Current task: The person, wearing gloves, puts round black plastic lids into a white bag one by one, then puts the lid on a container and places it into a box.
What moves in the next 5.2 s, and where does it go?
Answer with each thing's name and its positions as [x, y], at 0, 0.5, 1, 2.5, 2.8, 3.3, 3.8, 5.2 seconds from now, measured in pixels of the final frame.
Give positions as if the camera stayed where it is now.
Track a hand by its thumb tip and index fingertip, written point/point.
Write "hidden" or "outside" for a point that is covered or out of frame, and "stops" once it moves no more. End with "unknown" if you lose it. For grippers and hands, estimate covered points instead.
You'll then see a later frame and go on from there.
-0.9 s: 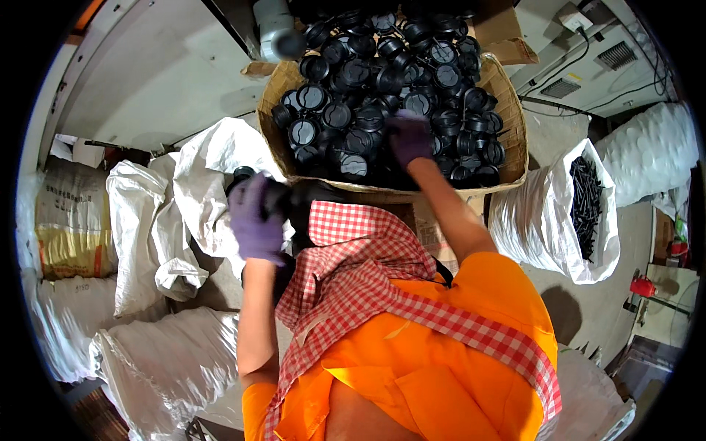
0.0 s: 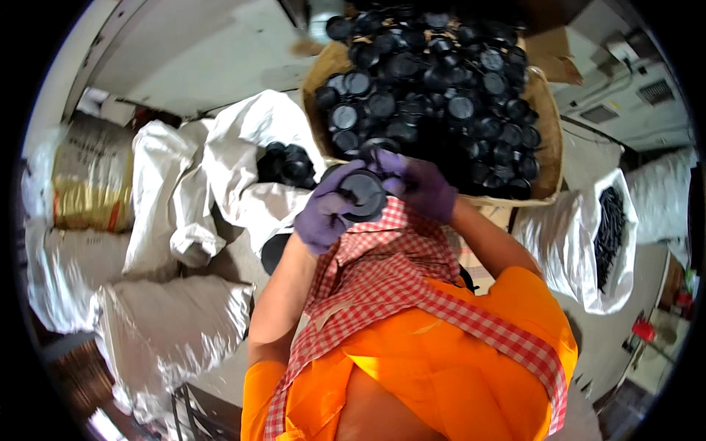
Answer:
stack of black plastic lids: [363, 190] [349, 196] [366, 199] hidden hidden hidden hidden hidden
stack of black plastic lids: hidden hidden hidden [344, 208] [341, 219] [349, 210] [338, 192] hidden
bunch of thin black plastic sprues: hidden hidden [395, 147] [378, 193] [374, 206] [365, 176] [355, 146] [371, 190]
left hand: [344, 205]/[364, 168] [342, 202]/[342, 172] [362, 215]/[364, 178] [340, 215]/[340, 183] [336, 219]/[337, 198] [337, 219]/[344, 194] [337, 192]/[334, 168] [331, 204]/[339, 186]
right hand: [388, 184]/[378, 161] [370, 205]/[373, 188] [363, 172]/[355, 168] [374, 198]/[364, 186] [376, 197]/[360, 190] [372, 228]/[381, 218] [338, 151]/[334, 147] [371, 195]/[348, 183]

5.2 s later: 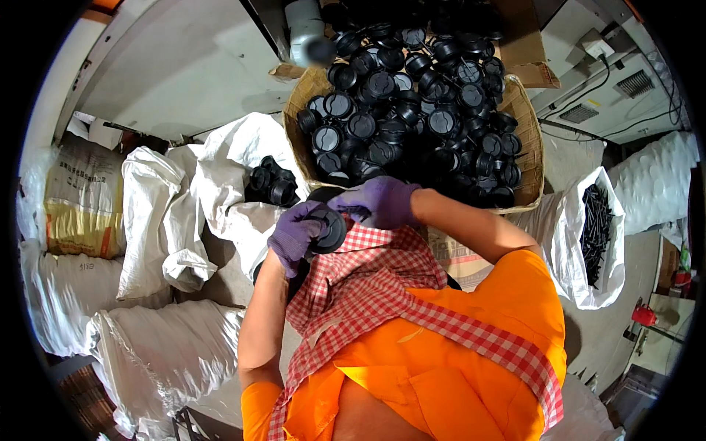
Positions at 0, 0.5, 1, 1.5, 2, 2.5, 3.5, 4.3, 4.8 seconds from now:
stack of black plastic lids: [325, 229] [321, 252] [317, 230] [296, 200] hidden hidden hidden hidden hidden
stack of black plastic lids: hidden hidden hidden hidden hidden hidden [329, 226] [329, 219] [260, 196]
bunch of thin black plastic sprues: [356, 211] hidden hidden hidden hidden hidden [365, 203] [346, 173] hidden
left hand: [318, 226]/[325, 208] [322, 254]/[328, 225] [325, 244]/[324, 210] [293, 208]/[290, 174] [311, 221]/[300, 196] [299, 231]/[291, 213] [329, 221]/[334, 201] [325, 238]/[332, 215] [266, 202]/[246, 178]
right hand: [356, 216]/[333, 205] [362, 257]/[353, 252] [331, 206]/[320, 203] [374, 137]/[377, 128] [399, 132]/[401, 123] [409, 104]/[411, 91] [360, 214]/[336, 194] [316, 191]/[316, 197] [363, 108]/[367, 96]

